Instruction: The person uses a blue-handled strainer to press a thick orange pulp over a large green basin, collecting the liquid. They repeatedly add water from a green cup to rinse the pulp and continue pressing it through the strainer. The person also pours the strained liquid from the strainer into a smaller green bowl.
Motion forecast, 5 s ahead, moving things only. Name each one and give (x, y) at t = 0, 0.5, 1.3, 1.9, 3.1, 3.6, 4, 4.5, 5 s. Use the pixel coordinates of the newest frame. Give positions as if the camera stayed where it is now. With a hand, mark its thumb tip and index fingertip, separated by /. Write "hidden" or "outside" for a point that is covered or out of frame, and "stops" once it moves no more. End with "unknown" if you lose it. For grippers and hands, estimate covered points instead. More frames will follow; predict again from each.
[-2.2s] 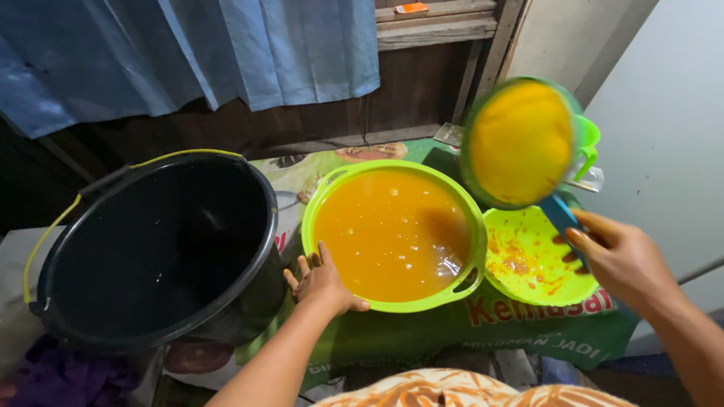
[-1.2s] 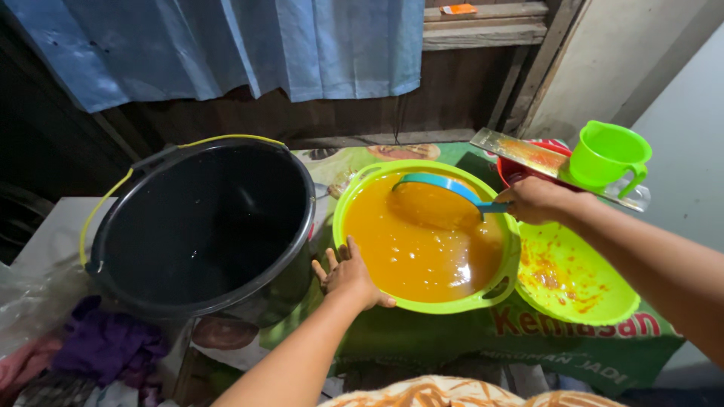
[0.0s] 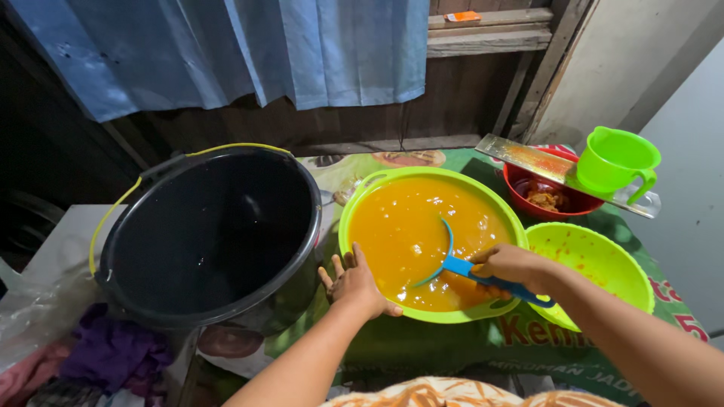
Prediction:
blue-handled green strainer: (436, 258) (408, 236) (425, 225) (434, 220) (439, 186) (444, 179) (443, 198) (444, 218) (454, 213)
right hand: (475, 272)/(465, 272) (463, 267)/(454, 268) (482, 269)/(473, 271) (497, 277)/(483, 267) (505, 256)/(491, 245) (511, 251)/(497, 246) (512, 256)/(503, 248) (519, 276)/(503, 272) (519, 270)/(508, 271)

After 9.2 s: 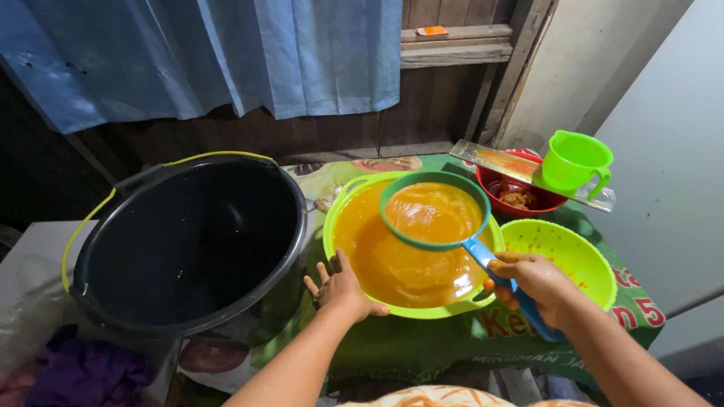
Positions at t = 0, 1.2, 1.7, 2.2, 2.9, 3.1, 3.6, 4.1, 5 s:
blue-handled green strainer: (438, 215) (558, 275) (538, 286) stops
green plastic measuring cup: (576, 163) (576, 163) (576, 163) (584, 160) (246, 132) (202, 245) (228, 272) (193, 207) (684, 193)
left hand: (387, 314)/(334, 248) (390, 313)/(340, 250) (418, 271)/(403, 261) (416, 259)/(400, 237) (195, 267)/(160, 251) (142, 289)/(108, 273) (144, 278)/(111, 257) (128, 240)/(102, 229) (537, 227)/(540, 230)
right hand: (493, 267)/(482, 264) (596, 336)/(586, 346) (614, 218)/(609, 221) (586, 168)/(591, 173) (305, 136)/(306, 148) (228, 240)/(238, 225) (237, 259)/(256, 255) (241, 182)/(247, 193) (709, 185)/(702, 203)

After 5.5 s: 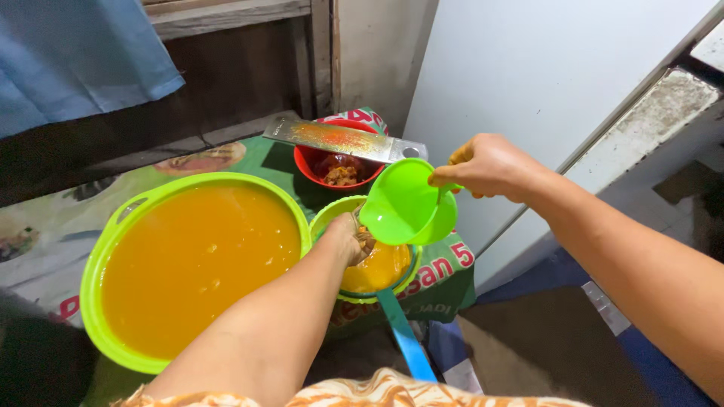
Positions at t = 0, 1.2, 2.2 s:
green plastic measuring cup: (408, 203) (341, 216) (319, 218)
left hand: (362, 211)/(370, 211) (334, 220)/(309, 210) (323, 218)/(277, 203)
right hand: (434, 178)/(449, 189) (391, 207)/(378, 226) (333, 220)/(321, 225)

